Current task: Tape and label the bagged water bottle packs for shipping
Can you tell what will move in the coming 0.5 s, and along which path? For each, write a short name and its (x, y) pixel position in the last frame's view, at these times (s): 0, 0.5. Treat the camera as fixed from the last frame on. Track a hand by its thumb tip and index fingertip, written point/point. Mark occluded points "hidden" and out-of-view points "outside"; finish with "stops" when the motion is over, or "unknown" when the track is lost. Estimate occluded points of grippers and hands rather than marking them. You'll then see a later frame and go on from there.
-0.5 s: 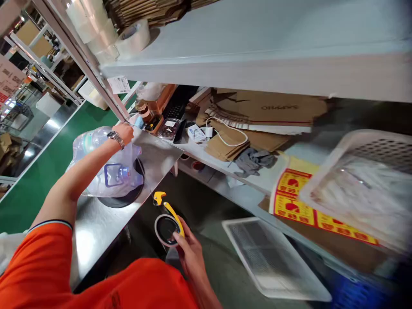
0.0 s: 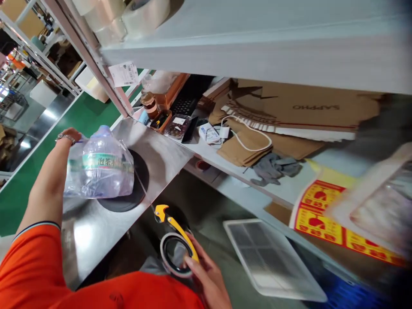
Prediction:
bagged water bottle pack: (100, 165) (91, 183)
yellow tape dispenser: (176, 245) (142, 266)
left hand: (81, 135)/(76, 139) (57, 204)/(57, 217)
right hand: (186, 254)/(183, 234) (147, 280)/(152, 253)

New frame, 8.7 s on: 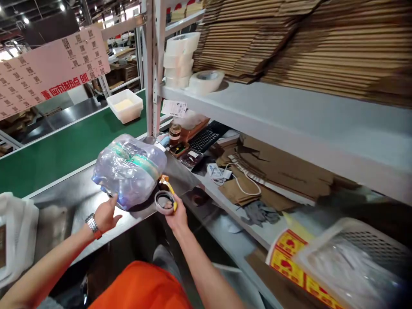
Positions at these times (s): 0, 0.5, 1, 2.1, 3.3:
bagged water bottle pack: (129, 170) (133, 164) (137, 157) (126, 172) (137, 156)
yellow tape dispenser: (166, 197) (167, 160) (166, 156) (187, 212) (174, 200)
right hand: (172, 209)/(172, 206) (170, 152)/(170, 154) (166, 149)/(169, 152) (193, 207)/(187, 204) (183, 199)/(177, 196)

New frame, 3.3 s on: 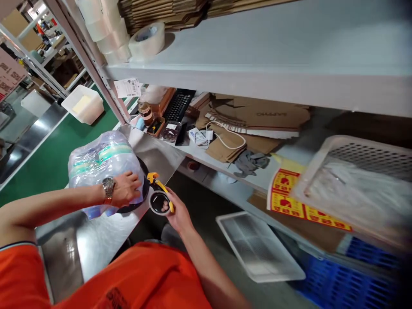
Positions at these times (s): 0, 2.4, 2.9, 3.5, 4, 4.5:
bagged water bottle pack: (103, 167) (106, 178) (109, 179) (100, 182) (98, 185) (97, 186)
yellow tape dispenser: (160, 197) (166, 249) (130, 248) (131, 222) (113, 208) (101, 210)
left hand: (132, 203)/(133, 195) (83, 150)/(78, 153) (54, 175)/(56, 174) (108, 221)/(105, 212) (88, 228)/(82, 218) (64, 223)/(96, 216)
right hand: (166, 194)/(163, 188) (167, 234)/(162, 227) (128, 247)/(124, 239) (128, 227)/(129, 202) (119, 216)/(113, 196) (117, 213)/(99, 204)

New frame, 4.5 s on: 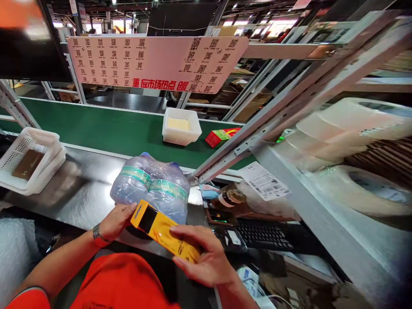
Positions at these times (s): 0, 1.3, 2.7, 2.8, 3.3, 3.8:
yellow tape dispenser: (164, 232) (257, 221) (172, 223) (178, 223) (224, 234) (224, 225)
left hand: (136, 200)/(146, 219) (90, 153)/(96, 158) (148, 198)/(148, 211) (131, 182)/(131, 191) (110, 182)/(109, 188) (109, 186)/(109, 185)
right hand: (174, 253)/(171, 230) (264, 240)/(266, 224) (189, 239)/(183, 221) (197, 236)/(187, 216) (250, 247)/(228, 229) (238, 232)/(223, 220)

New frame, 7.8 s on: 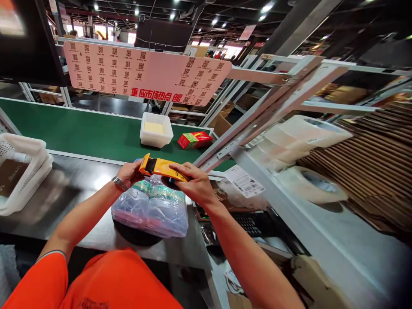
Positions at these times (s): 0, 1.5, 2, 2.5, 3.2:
bagged water bottle pack: (151, 203) (150, 196) (154, 199) (160, 204) (158, 196)
yellow tape dispenser: (164, 170) (191, 208) (201, 219) (201, 219) hidden
white shipping label: (243, 181) (243, 181) (243, 181) (232, 206) (203, 266)
left hand: (148, 158)/(148, 168) (126, 171)/(129, 182) unknown
right hand: (170, 178)/(166, 165) (186, 212)/(182, 209) (199, 186)/(190, 185) unknown

